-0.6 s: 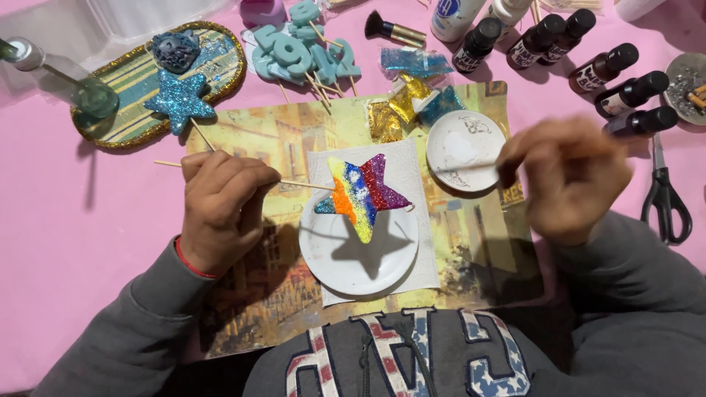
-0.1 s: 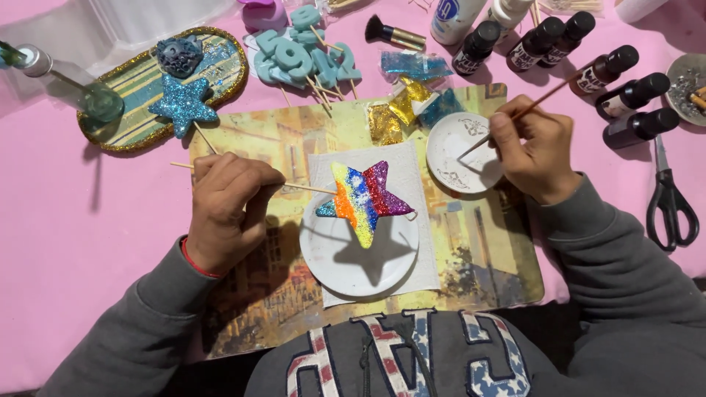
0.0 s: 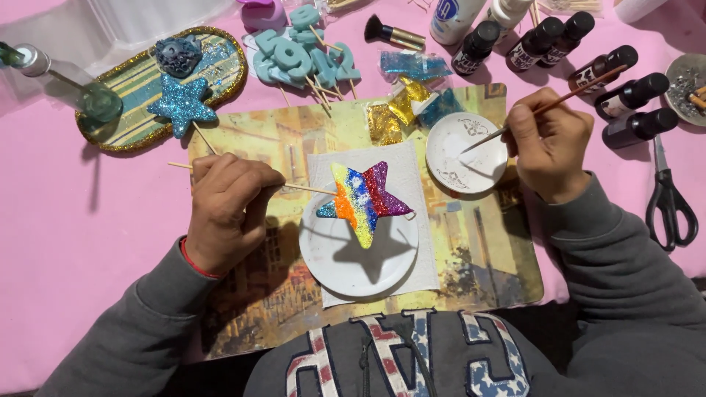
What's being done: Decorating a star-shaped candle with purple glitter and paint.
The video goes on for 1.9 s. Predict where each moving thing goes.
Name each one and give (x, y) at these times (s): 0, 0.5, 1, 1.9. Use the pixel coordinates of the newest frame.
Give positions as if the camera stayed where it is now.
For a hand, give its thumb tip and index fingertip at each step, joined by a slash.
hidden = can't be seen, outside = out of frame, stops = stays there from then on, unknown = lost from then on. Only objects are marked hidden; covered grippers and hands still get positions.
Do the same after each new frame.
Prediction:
multicolored glitter star candle on a stick: (363, 202) (364, 201) (365, 205) (371, 217)
thin orange-handled paintbrush: (543, 109) (570, 103) (554, 89) (497, 168)
right hand: (515, 106)/(510, 119) (539, 97)/(535, 115) (571, 63)/(549, 89) (445, 182)/(435, 176)

